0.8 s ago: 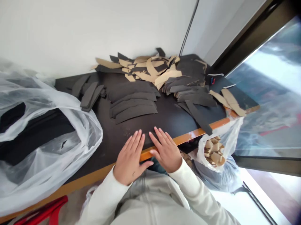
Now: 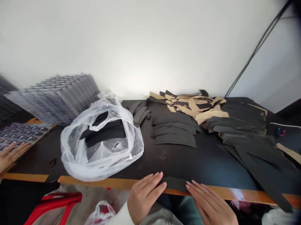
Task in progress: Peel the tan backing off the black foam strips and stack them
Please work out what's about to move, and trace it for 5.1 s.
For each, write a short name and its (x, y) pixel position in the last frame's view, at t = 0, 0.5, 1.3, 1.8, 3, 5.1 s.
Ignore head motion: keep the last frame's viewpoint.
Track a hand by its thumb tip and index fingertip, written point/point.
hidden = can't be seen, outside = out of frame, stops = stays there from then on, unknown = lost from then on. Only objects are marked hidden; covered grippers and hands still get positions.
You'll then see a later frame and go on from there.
curved black foam strip: (174, 184) (272, 157) outside (170, 134) (148, 110) hidden
left hand: (157, 189)/(166, 183) (165, 172)/(176, 171) (170, 173)/(178, 176) (163, 173)/(174, 176) (152, 119)/(153, 107) (175, 94)/(173, 92)
right hand: (199, 197)/(186, 186) outside outside (195, 140)/(185, 135) (176, 139)/(173, 132) (182, 138)/(177, 138)

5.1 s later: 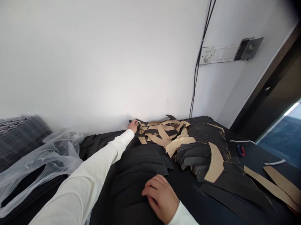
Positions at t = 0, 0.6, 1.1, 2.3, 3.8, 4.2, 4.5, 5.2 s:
black adhesive foam strip: (230, 204) (230, 204) (230, 204) (230, 204) (230, 204) (230, 205) (226, 197) outside
curved black foam base strip: (134, 214) (134, 214) (134, 214) (134, 199) outside outside outside outside
left hand: (145, 124)/(144, 121) (156, 127)/(155, 121) (129, 169)/(138, 153) outside/(97, 192) outside outside outside outside
right hand: (150, 194)/(143, 196) (148, 193)/(142, 193) (164, 175)/(158, 172) (151, 189)/(147, 187) outside (233, 214)/(235, 200) (232, 206)/(234, 195) outside

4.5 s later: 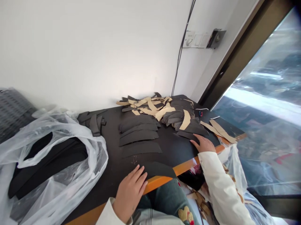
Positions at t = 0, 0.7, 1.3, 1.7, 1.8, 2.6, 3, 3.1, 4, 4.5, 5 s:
black adhesive foam strip: (189, 136) (170, 150) (151, 151) (149, 153) (144, 152) (150, 165) (172, 178) (173, 177) (164, 205) (144, 178) (147, 172)
curved black foam base strip: (155, 169) (151, 163) stops
tan backing paper: hidden hidden hidden hidden hidden (148, 166) (142, 168) (149, 165) (157, 166) (223, 162) (214, 173)
left hand: (145, 181)/(149, 173) (151, 163)/(151, 155) (139, 165)/(139, 167) (145, 173)/(142, 176) (147, 175)/(143, 179) (149, 170)/(145, 178) (128, 161)/(128, 164) (129, 165)/(127, 163) (155, 189)/(157, 195) (152, 173)/(148, 173) (151, 169)/(150, 173)
right hand: (191, 139)/(193, 135) (178, 152)/(174, 149) (166, 156)/(164, 152) (140, 177)/(141, 173) (141, 177)/(143, 174) (156, 182)/(159, 183) (197, 193)/(180, 191) (195, 193)/(177, 188) (158, 164)/(164, 168) (225, 160)/(230, 169) (206, 162)/(205, 164)

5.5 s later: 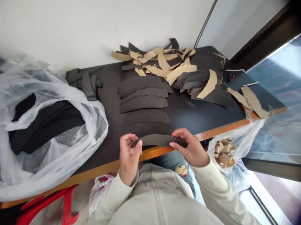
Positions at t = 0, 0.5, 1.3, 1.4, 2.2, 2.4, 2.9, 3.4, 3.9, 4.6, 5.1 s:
black adhesive foam strip: (158, 140) (156, 136) (156, 136) (156, 136) (155, 136) (155, 136) (152, 138) (152, 139) (157, 137) (165, 136) (170, 137)
curved black foam base strip: (154, 131) (154, 131) (154, 131) (154, 131) (154, 131) (154, 131) (154, 131) (154, 131) (154, 131) (163, 135) (169, 137)
left hand: (140, 141)/(135, 138) (144, 139)/(146, 136) (144, 137)/(147, 136) (144, 137)/(147, 136) (143, 137)/(147, 135) (143, 137)/(147, 136) (138, 140)/(135, 147) (138, 143)/(135, 150) (151, 142)/(149, 134) (167, 160)/(161, 132) (179, 158)/(173, 132)
right hand: (170, 142)/(173, 135) (167, 131)/(168, 130) (167, 131)/(168, 131) (167, 131)/(168, 131) (166, 132)/(168, 132) (166, 132)/(167, 131) (166, 132)/(168, 132) (165, 132)/(168, 132) (165, 133)/(167, 132) (182, 128)/(188, 131) (182, 134)/(185, 140)

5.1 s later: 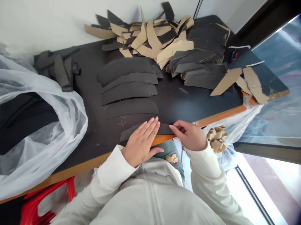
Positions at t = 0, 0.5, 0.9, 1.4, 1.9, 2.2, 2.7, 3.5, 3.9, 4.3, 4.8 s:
black adhesive foam strip: (158, 129) (155, 129) (152, 130) (144, 134) (60, 126) (1, 33) (35, 58) hidden hidden hidden hidden
curved black foam base strip: (158, 128) (155, 128) (152, 129) (144, 132) (64, 125) (4, 34) (35, 58) hidden hidden hidden hidden
tan-backed black foam strip: (227, 81) (227, 81) (227, 81) (227, 81) (227, 81) (227, 81) (227, 81) (235, 82) (254, 88) (180, 114) (134, 129)
curved black foam base strip: (132, 108) (132, 108) (132, 108) (132, 108) (132, 108) (130, 108) (133, 123) (141, 122) (146, 128) (150, 126) (140, 128)
curved black foam base strip: hidden hidden hidden hidden hidden hidden (125, 93) (125, 93) (139, 108) (131, 111) (131, 111)
left hand: (165, 151)/(161, 123) (165, 151)/(161, 124) (164, 153)/(167, 128) (144, 153)/(138, 132) (43, 144)/(54, 122) (41, 70)/(26, 54) (122, 125)/(129, 117) (131, 128)/(138, 120) (126, 117)/(139, 110) (138, 140)/(145, 132) (110, 126)/(111, 128)
right hand: (170, 125)/(174, 131) (169, 126)/(173, 132) (187, 126)/(185, 126) (156, 145)/(160, 126) (155, 123)/(149, 116) (137, 125)/(132, 115) (139, 126)/(134, 124) (213, 95)/(217, 95) (250, 103)/(254, 103) (193, 130)/(195, 121) (163, 126)/(173, 112)

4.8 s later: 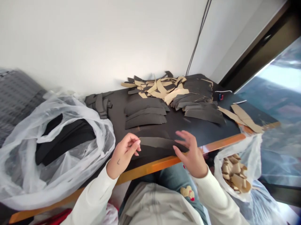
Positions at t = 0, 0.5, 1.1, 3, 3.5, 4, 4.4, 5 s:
tan-backed black foam strip: (156, 142) (154, 140) (181, 149) (170, 164) (168, 163) (150, 149) stops
left hand: (138, 141)/(137, 144) (151, 161)/(152, 164) (117, 141)/(118, 143) (171, 163)/(162, 156) (167, 171)/(162, 152) (140, 150)/(139, 150) (139, 147)/(140, 148) (140, 147)/(141, 149)
right hand: (174, 146)/(181, 135) (151, 161)/(154, 166) (207, 144)/(204, 146) unknown

